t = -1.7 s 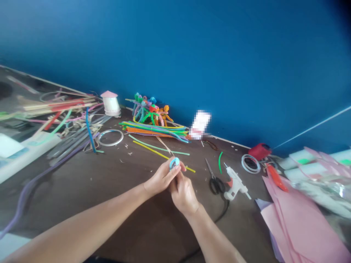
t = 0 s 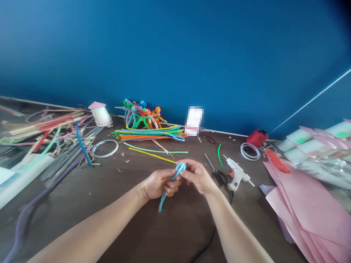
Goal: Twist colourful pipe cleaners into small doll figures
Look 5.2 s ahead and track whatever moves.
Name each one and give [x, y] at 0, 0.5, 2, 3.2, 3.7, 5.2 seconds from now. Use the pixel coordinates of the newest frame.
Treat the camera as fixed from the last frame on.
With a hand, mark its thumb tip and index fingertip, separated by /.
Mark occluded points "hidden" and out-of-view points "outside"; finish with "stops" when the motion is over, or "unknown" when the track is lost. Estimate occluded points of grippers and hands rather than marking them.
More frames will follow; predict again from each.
light blue looped pipe cleaner bundle: [174, 178] [177, 177] [174, 174] [174, 170] [174, 167] [183, 201]
left hand: [177, 171]/[176, 180] [179, 175]/[178, 184] [177, 171]/[176, 177] [178, 169]/[179, 174] [176, 167]/[178, 176] [173, 198]/[172, 212]
right hand: [180, 173]/[177, 164] [180, 175]/[178, 172] [183, 168]/[178, 158] [182, 166]/[179, 158] [178, 168]/[177, 171] [150, 170]/[142, 167]

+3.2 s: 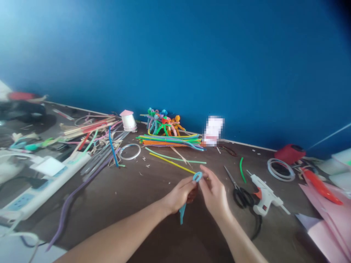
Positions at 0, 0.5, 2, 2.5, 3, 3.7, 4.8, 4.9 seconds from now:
light blue looped pipe cleaner bundle: [194, 181] [194, 178] [211, 219] [206, 224] [192, 172] [193, 180] [191, 177] [191, 177]
short pale green pipe cleaner piece: [122, 166] [122, 166] [122, 166] [126, 166] hidden hidden [190, 172] [191, 172]
left hand: [198, 181]/[199, 186] [196, 178]/[197, 187] [201, 214]/[198, 229] [194, 218]/[192, 237] [194, 172]/[194, 182] [195, 177]/[193, 185] [193, 173]/[191, 172] [194, 174]/[192, 172]
right hand: [202, 178]/[199, 168] [198, 179]/[197, 182] [169, 178]/[162, 174] [131, 173]/[129, 176] [189, 184]/[185, 184] [200, 178]/[194, 179] [194, 177]/[194, 179] [195, 176]/[195, 180]

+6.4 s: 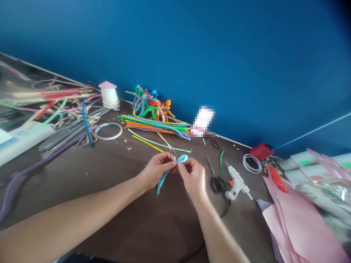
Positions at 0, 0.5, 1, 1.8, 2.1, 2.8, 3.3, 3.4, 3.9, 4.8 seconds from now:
light blue looped pipe cleaner bundle: [173, 164] [171, 164] [171, 163] [170, 164] [170, 166] [185, 178] [186, 181] [183, 172] [171, 171] [172, 174]
short pale green pipe cleaner piece: [176, 161] [176, 159] [175, 160] [176, 161] [175, 161] [182, 172] [180, 168] [179, 167] [177, 163] [178, 166]
left hand: [178, 163]/[175, 162] [177, 159]/[172, 159] [177, 161]/[175, 159] [176, 161]/[174, 160] [177, 161]/[173, 160] [180, 175]/[182, 178] [180, 179]/[181, 177] [181, 170]/[179, 170] [178, 163]/[176, 163] [179, 164]/[176, 165]
right hand: [180, 163]/[179, 167] [179, 163]/[177, 165] [182, 164]/[179, 167] [183, 165]/[180, 168] [181, 167]/[177, 170] [183, 172]/[182, 176] [184, 174]/[184, 178] [184, 169]/[184, 174] [180, 165]/[179, 167] [181, 165]/[180, 166]

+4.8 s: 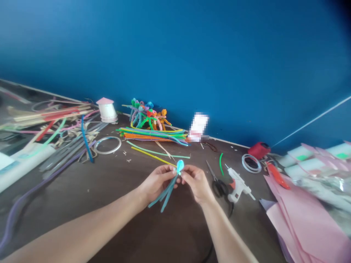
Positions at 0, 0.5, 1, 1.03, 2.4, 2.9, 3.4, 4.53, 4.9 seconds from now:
left hand: [178, 172]/[176, 173] [180, 174]/[176, 175] [181, 175]/[178, 176] [182, 175]/[178, 176] [182, 176]/[179, 178] [181, 173]/[179, 178] [181, 172]/[179, 177] [179, 170]/[179, 175] [181, 174]/[178, 181]

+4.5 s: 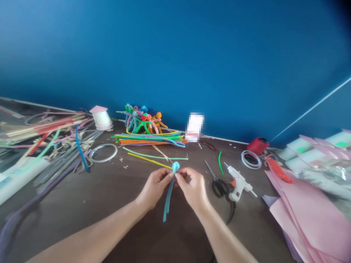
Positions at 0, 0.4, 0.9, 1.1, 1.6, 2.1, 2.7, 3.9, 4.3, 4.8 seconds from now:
left hand: [176, 173]/[176, 178] [177, 177]/[176, 184] [179, 177]/[178, 181] [179, 179]/[179, 185] [178, 178]/[177, 185] [178, 177]/[177, 184] [177, 175]/[178, 178] [178, 182]/[177, 180] [177, 178]/[180, 181] [177, 179]/[180, 185]
right hand: [178, 174]/[175, 177] [176, 177]/[175, 180] [185, 172]/[180, 166] [184, 172]/[178, 169] [182, 171]/[176, 170] [182, 173]/[176, 170] [180, 171]/[180, 173] [182, 175]/[184, 178] [181, 172]/[180, 174] [183, 175]/[181, 181]

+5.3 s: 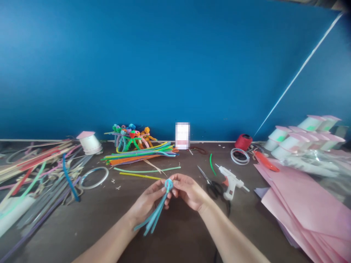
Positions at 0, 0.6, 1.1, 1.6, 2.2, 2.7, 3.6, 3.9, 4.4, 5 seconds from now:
light blue looped pipe cleaner bundle: [163, 199] [168, 198] [165, 202] [170, 199] [166, 197] [166, 193] [166, 188] stops
left hand: [168, 189]/[169, 187] [173, 192]/[174, 194] [169, 192]/[171, 202] [175, 196]/[173, 196] [169, 188]/[168, 194] [169, 186]/[167, 193] [167, 185]/[167, 180] [165, 183]/[165, 180] [162, 180]/[162, 179] [165, 185]/[165, 183]
right hand: [174, 182]/[173, 182] [175, 183]/[170, 181] [174, 185]/[172, 187] [176, 180]/[178, 184] [173, 184]/[175, 187] [177, 177]/[175, 173] [170, 182]/[172, 188] [166, 188]/[170, 190] [164, 197]/[167, 199] [166, 191]/[167, 200]

